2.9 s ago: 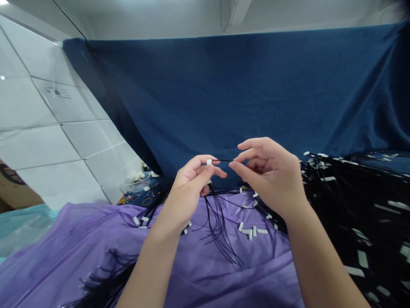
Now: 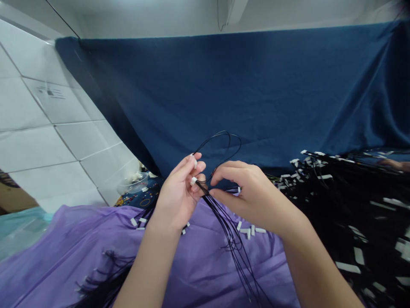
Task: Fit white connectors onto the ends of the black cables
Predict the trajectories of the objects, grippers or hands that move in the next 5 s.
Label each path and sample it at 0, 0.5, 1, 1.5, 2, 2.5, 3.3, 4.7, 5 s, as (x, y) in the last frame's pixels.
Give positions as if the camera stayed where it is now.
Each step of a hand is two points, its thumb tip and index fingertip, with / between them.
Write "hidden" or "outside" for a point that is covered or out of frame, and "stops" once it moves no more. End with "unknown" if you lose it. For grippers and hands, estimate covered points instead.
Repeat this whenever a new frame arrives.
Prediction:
black cable bundle: (210, 195) (210, 197) (212, 195) (213, 190) (214, 189) (216, 189) (214, 199) (211, 208) (208, 211)
white connector: (195, 161) (196, 162) (197, 162) (192, 161) (190, 160) (194, 161) (206, 164) (211, 173) (209, 175)
left hand: (196, 158)/(199, 155) (198, 159)/(200, 156) (198, 161)/(201, 157) (194, 159)/(196, 154) (192, 158)/(194, 153) (199, 160)/(200, 156) (211, 160)/(214, 159) (215, 168)/(214, 181) (214, 172)/(211, 183)
right hand: (217, 190)/(212, 191) (214, 191)/(211, 194) (218, 188)/(215, 195) (226, 164)/(227, 168) (257, 142)/(266, 137) (355, 137)/(379, 118) (242, 170)/(250, 164) (235, 175)/(222, 182) (232, 177)/(221, 185)

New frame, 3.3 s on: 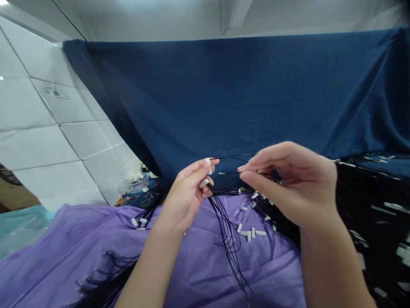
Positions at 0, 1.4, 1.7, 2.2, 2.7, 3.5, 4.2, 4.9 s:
black cable bundle: (217, 200) (213, 209) (210, 211) (212, 211) (212, 211) (210, 196) (210, 196) (211, 193)
white connector: (209, 165) (214, 175) (212, 177) (214, 178) (213, 177) (198, 161) stops
left hand: (213, 162)/(217, 161) (217, 170)/(216, 182) (217, 173)/(213, 185) (219, 176)/(218, 183) (219, 175)/(218, 183) (201, 159)/(203, 155) stops
right hand: (245, 172)/(252, 166) (237, 177)/(225, 184) (234, 179)/(224, 186) (239, 179)/(236, 192) (240, 180)/(239, 194) (222, 184)/(223, 187) (221, 191)/(220, 189) (231, 168)/(231, 161)

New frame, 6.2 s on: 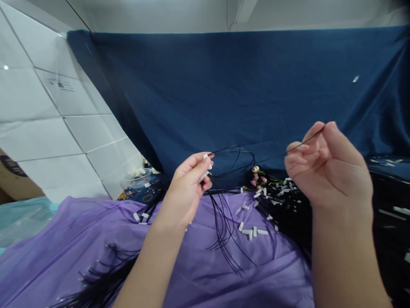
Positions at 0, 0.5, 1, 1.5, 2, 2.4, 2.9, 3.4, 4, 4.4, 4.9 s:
black cable bundle: (218, 190) (221, 190) (221, 192) (221, 192) (219, 198) (220, 200) (220, 202) (225, 197) (222, 177) (219, 175) (216, 173)
white connector: (208, 159) (212, 159) (214, 159) (214, 159) (221, 163) (223, 164) (226, 169) (225, 165) (198, 155) (193, 154) (190, 153)
left hand: (213, 158)/(213, 155) (219, 158)/(219, 153) (222, 160)/(222, 154) (224, 161)/(222, 153) (228, 166)/(227, 158) (229, 167)/(225, 165) (234, 170)/(230, 169) (230, 164)/(226, 167) (198, 150)/(197, 153) (194, 147)/(192, 152) (191, 147)/(188, 151)
right hand: (323, 124)/(328, 128) (252, 175)/(252, 153) (253, 175)/(251, 151) (253, 175)/(252, 149) (253, 168)/(259, 143) (248, 166)/(253, 146) (246, 170)/(239, 157) (249, 165)/(244, 157) (232, 195)/(237, 194) (243, 189)/(238, 184) (268, 168)/(264, 145)

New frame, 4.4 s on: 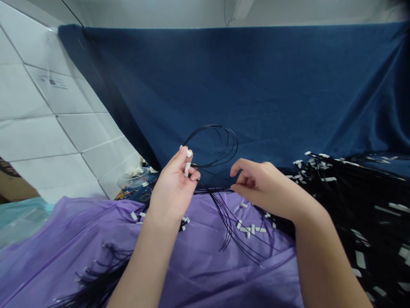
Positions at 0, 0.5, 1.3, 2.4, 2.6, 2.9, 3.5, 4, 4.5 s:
black cable bundle: (215, 173) (211, 171) (214, 173) (214, 196) (213, 197) (212, 197) (206, 201) stops
white connector: (188, 152) (185, 152) (192, 153) (214, 164) (214, 164) (215, 165) (206, 171) (202, 174) (204, 176)
left hand: (190, 145)/(188, 150) (186, 145)/(184, 149) (194, 147)/(191, 150) (218, 161)/(218, 165) (219, 161)/(218, 166) (219, 162)/(218, 166) (212, 162)/(207, 174) (210, 167)/(201, 177) (212, 170)/(203, 181)
right hand: (239, 187)/(234, 182) (263, 165)/(260, 142) (353, 118)/(343, 97) (235, 165)/(236, 143) (235, 165)/(236, 144) (236, 165)/(233, 148) (227, 177)/(223, 187) (223, 184)/(227, 202) (221, 184)/(225, 200)

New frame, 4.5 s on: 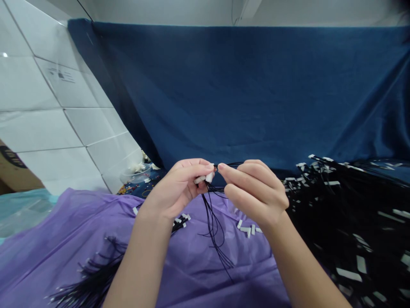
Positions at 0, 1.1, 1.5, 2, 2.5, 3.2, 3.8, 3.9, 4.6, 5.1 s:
black cable bundle: (209, 200) (215, 167) (213, 165) (215, 164) (222, 174) (222, 175) (222, 175) (222, 175) (218, 184) (214, 192)
white connector: (210, 174) (190, 151) (187, 150) (191, 150) (211, 155) (211, 156) (211, 155) (212, 155) (216, 156) (220, 160)
left hand: (218, 168)/(209, 178) (190, 142)/(188, 148) (188, 141)/(184, 148) (195, 144)/(188, 148) (214, 152)/(209, 154) (216, 153)/(211, 155) (216, 153)/(211, 152) (217, 154)/(210, 152) (223, 157)/(218, 156) (226, 160)/(222, 160)
right hand: (227, 182)/(231, 199) (230, 181)/(226, 165) (224, 185)/(219, 169) (255, 158)/(260, 145) (276, 164)/(288, 156) (275, 146)/(284, 164) (273, 145)/(283, 164) (271, 144)/(284, 165) (245, 162)/(248, 157) (243, 161)/(239, 161)

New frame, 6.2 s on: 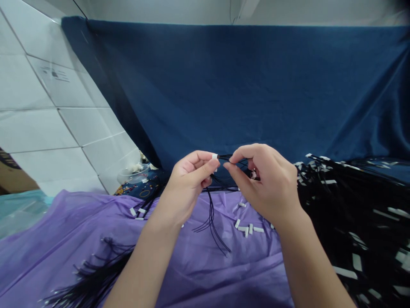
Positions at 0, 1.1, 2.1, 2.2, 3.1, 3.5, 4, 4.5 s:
black cable bundle: (211, 190) (220, 159) (211, 168) (213, 168) (197, 184) (181, 184) (193, 184) (216, 184)
white connector: (215, 158) (194, 147) (177, 145) (177, 145) (178, 149) (181, 151) (187, 153) (192, 154)
left hand: (221, 159)/(217, 161) (193, 143)/(193, 146) (180, 138)/(178, 142) (178, 139)/(177, 142) (175, 139)/(184, 144) (176, 138)/(188, 145) (183, 140)/(192, 147) (192, 146)/(196, 150)
right hand: (235, 163)/(235, 164) (213, 180)/(221, 191) (205, 196)/(208, 208) (205, 197)/(208, 208) (202, 205)/(204, 210) (201, 206)/(203, 209) (204, 205)/(209, 210) (210, 199)/(210, 202)

